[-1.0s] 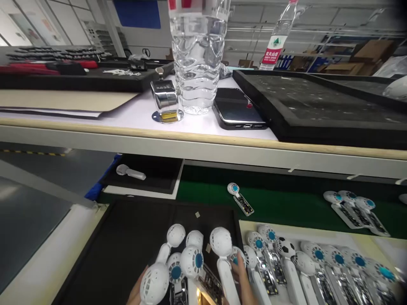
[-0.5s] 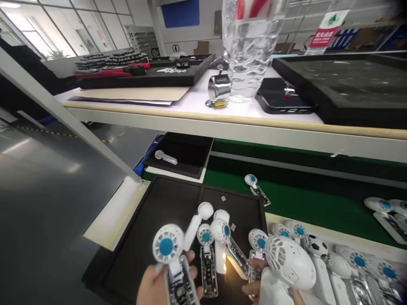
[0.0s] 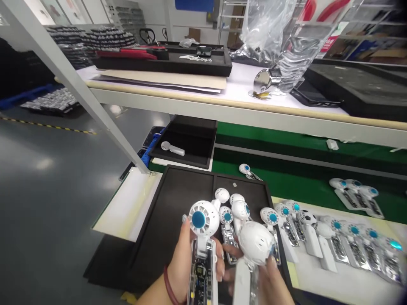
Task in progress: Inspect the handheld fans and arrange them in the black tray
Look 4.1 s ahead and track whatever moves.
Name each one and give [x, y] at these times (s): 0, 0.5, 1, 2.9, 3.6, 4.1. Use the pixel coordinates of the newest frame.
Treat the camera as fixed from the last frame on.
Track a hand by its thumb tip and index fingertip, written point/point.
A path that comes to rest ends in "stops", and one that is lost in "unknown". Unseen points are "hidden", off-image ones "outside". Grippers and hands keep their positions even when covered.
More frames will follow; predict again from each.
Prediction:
white handheld fan with blue hub: [203, 250] [175, 262] [182, 240] hidden [169, 182] [169, 182]
white handheld fan with blue hub: [251, 258] [228, 272] [224, 261] hidden [177, 189] [177, 189]
white handheld fan with blue hub: [250, 173] [250, 173] [250, 173] [222, 167] [205, 209] [215, 229]
left hand: [189, 217]/[218, 236] [171, 231]/[190, 249] [180, 216]/[195, 213] unknown
right hand: [263, 251]/[229, 252] [239, 244]/[218, 258] [243, 227]/[219, 222] [221, 167]/[223, 165] [200, 214]/[211, 191] [204, 279]/[219, 219]

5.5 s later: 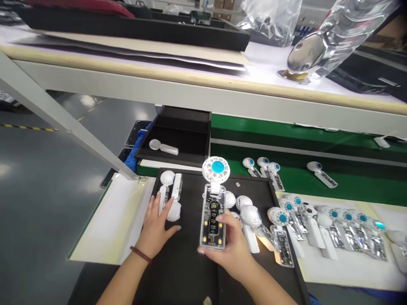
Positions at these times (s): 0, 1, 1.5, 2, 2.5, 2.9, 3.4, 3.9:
white handheld fan with blue hub: [214, 203] [190, 195] stops
white handheld fan with blue hub: [252, 168] [252, 168] [239, 162] [290, 138] [340, 263] hidden hidden hidden
white handheld fan with blue hub: [265, 170] [265, 170] [254, 156] [319, 133] hidden outside outside hidden
right hand: [201, 250]/[216, 222] [251, 168]/[254, 162] [238, 174]/[241, 167] [259, 166]/[257, 162] [364, 228]/[308, 201] [323, 255]/[288, 254] [317, 256]/[289, 268] outside/[263, 280]

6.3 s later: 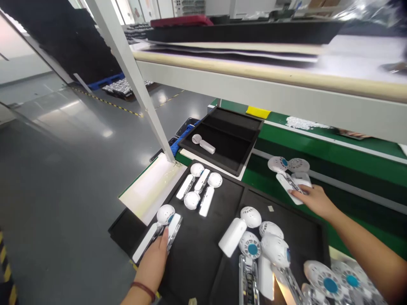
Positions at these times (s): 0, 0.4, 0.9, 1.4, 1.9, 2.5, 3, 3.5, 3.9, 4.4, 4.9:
white handheld fan with blue hub: [172, 233] [172, 232] [166, 245] stops
white handheld fan with blue hub: [284, 178] [297, 279] outside outside outside outside outside [183, 264] [181, 245] [186, 244] [186, 244]
white handheld fan with blue hub: [301, 174] [307, 271] outside outside outside outside outside [224, 265] [191, 269] [182, 282] [182, 282]
white handheld fan with blue hub: [240, 230] [240, 230] [240, 230] [240, 230] [240, 230] [240, 230] [240, 230] [240, 230] [240, 230] [240, 230] [260, 260]
left hand: [162, 250]/[167, 230] [163, 244]/[166, 228] outside [204, 263]/outside [206, 271]/outside [198, 275]/outside [184, 293]/[218, 297] [181, 271]/[181, 263] [181, 254]/[179, 247] [219, 249]/[218, 236] [246, 261]/[248, 245]
right hand: [298, 190]/[298, 193] outside/[299, 283] outside unknown

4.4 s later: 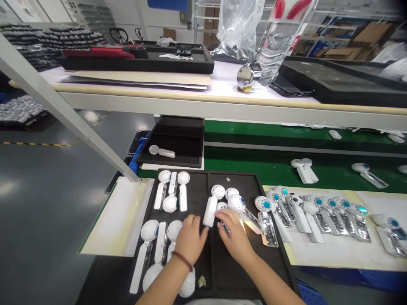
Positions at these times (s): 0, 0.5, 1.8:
white handheld fan with blue hub: [213, 204] [228, 205] [221, 203]
left hand: [204, 226]/[201, 219] [219, 218]/[219, 209] [219, 214]/[210, 198]
right hand: [221, 224]/[213, 216] [238, 193]/[238, 178] unknown

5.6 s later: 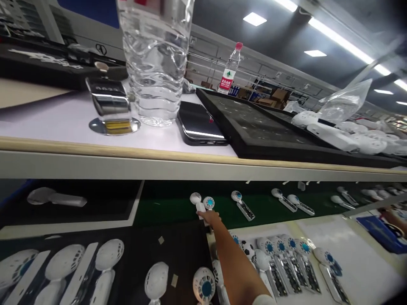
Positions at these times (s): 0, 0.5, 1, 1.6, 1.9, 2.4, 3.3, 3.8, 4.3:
white handheld fan with blue hub: hidden outside hidden hidden hidden hidden [135, 269] stops
white handheld fan with blue hub: [242, 204] [242, 204] [242, 204] [242, 204] [242, 204] [242, 204] [242, 204] [242, 204] [177, 207]

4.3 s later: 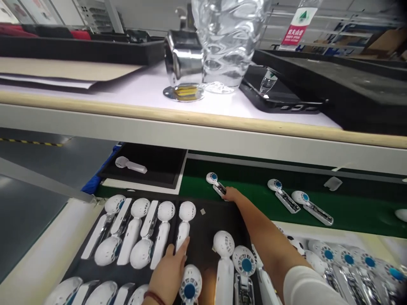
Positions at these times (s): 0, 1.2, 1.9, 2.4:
white handheld fan with blue hub: [184, 225] [193, 230] stops
white handheld fan with blue hub: [218, 185] [267, 251] [270, 288] hidden
white handheld fan with blue hub: [283, 195] [265, 190] [295, 243] hidden
left hand: [181, 254]/[189, 238] [233, 230]/[247, 230] [235, 262]/[267, 272] outside
right hand: [222, 191]/[224, 190] [259, 191]/[261, 189] [292, 215]/[267, 216] outside/[292, 301]

